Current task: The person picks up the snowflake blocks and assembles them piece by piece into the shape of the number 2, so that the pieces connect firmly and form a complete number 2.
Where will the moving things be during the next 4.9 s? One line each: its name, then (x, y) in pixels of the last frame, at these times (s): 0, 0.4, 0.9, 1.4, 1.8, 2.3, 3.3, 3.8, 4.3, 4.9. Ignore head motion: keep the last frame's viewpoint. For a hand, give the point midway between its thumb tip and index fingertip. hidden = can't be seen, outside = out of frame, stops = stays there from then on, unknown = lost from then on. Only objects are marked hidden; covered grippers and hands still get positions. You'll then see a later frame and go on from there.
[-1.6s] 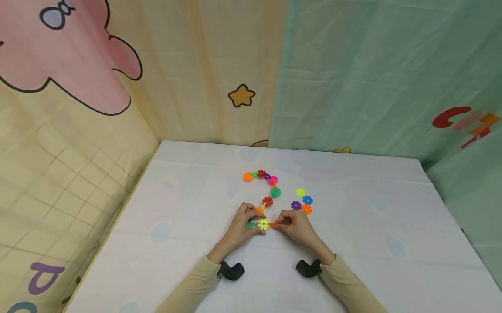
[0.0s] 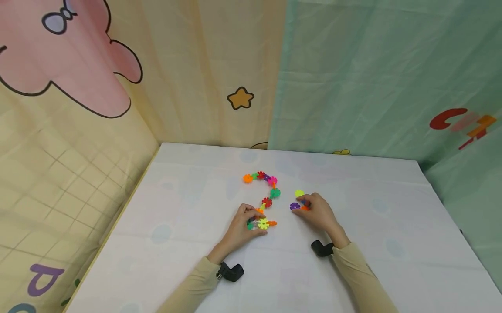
purple snowflake block: (295, 206) (294, 210) (283, 222) (281, 222) (278, 224) stops
orange snowflake block: (305, 209) (305, 209) (305, 209) (305, 209) (305, 209) (305, 209) (308, 210) (301, 219) (288, 227) (286, 227)
left hand: (265, 227) (266, 225) (272, 224) (270, 224) (270, 224) (269, 226) (279, 227) (265, 223) stops
right hand: (295, 208) (295, 211) (283, 222) (282, 223) (280, 224) (283, 224) (308, 212) (301, 221) (287, 231) (286, 232)

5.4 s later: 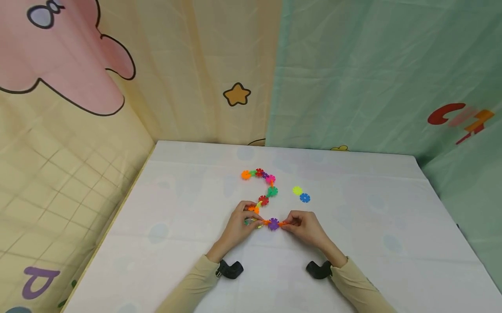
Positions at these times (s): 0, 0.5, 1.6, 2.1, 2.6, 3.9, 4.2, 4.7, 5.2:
blue snowflake block: (304, 197) (304, 197) (304, 199) (295, 221) (292, 226) stops
neon yellow snowflake block: (297, 190) (297, 190) (297, 190) (297, 190) (297, 190) (297, 190) (297, 190) (300, 201) (299, 222)
left hand: (261, 223) (260, 223) (274, 226) (281, 226) stops
right hand: (283, 229) (281, 230) (303, 201) (297, 219) (292, 225) (301, 196) (297, 191) (302, 201) (301, 224)

